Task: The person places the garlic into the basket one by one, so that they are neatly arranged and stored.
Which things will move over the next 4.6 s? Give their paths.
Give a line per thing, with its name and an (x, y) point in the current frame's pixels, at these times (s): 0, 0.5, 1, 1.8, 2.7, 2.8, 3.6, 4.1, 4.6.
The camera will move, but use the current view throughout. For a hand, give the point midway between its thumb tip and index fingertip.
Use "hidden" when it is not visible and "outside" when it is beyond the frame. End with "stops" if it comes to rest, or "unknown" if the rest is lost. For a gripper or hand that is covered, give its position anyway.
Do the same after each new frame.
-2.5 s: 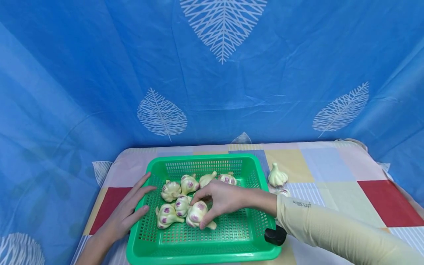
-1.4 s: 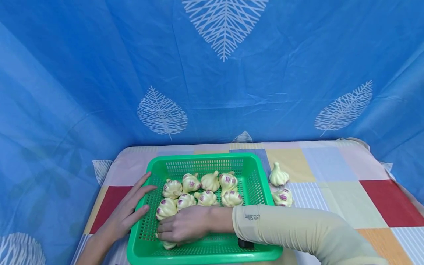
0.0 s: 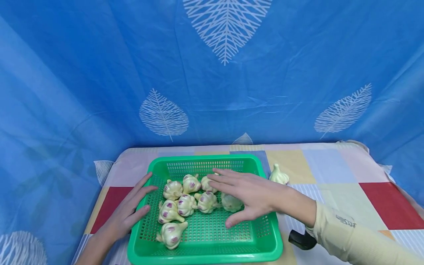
white garlic bulb with purple marks: (283, 198) (283, 198) (283, 198) (281, 201) (274, 202) (274, 201) (294, 199) (292, 190) (259, 197)
right hand: (218, 204) (264, 190) (297, 198) (290, 198) (267, 203) (268, 203) (296, 197) (294, 189) (260, 196)

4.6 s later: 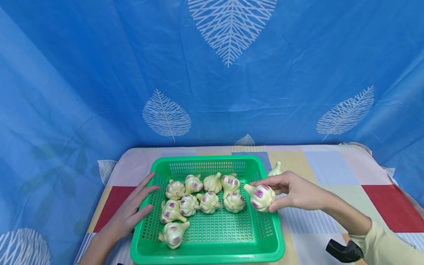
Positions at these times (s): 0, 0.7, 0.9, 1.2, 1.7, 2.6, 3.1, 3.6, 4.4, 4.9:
white garlic bulb with purple marks: (262, 197) (214, 231) (207, 237) (196, 236) (189, 237) (190, 232) stops
white garlic bulb with purple marks: (276, 170) (276, 170) (276, 170) (276, 170) (276, 170) (276, 170) (276, 170) (276, 170) (277, 174) (285, 169)
right hand: (262, 197) (213, 232) (207, 239) (203, 236) (190, 238) (254, 185) (293, 195) (287, 182) (273, 175) (282, 171)

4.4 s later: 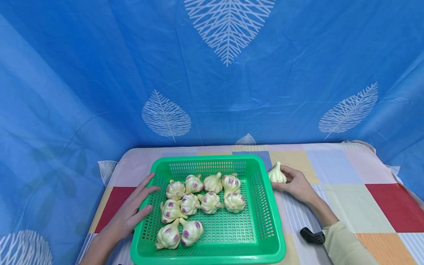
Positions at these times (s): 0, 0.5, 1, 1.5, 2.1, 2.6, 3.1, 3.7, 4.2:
white garlic bulb with purple marks: (277, 175) (286, 170) (287, 169) (258, 183) (223, 220) (207, 231) (205, 231) (207, 231) (211, 231)
right hand: (274, 175) (284, 171) (285, 170) (255, 185) (222, 231) (212, 243) (210, 245) (215, 242) (206, 218)

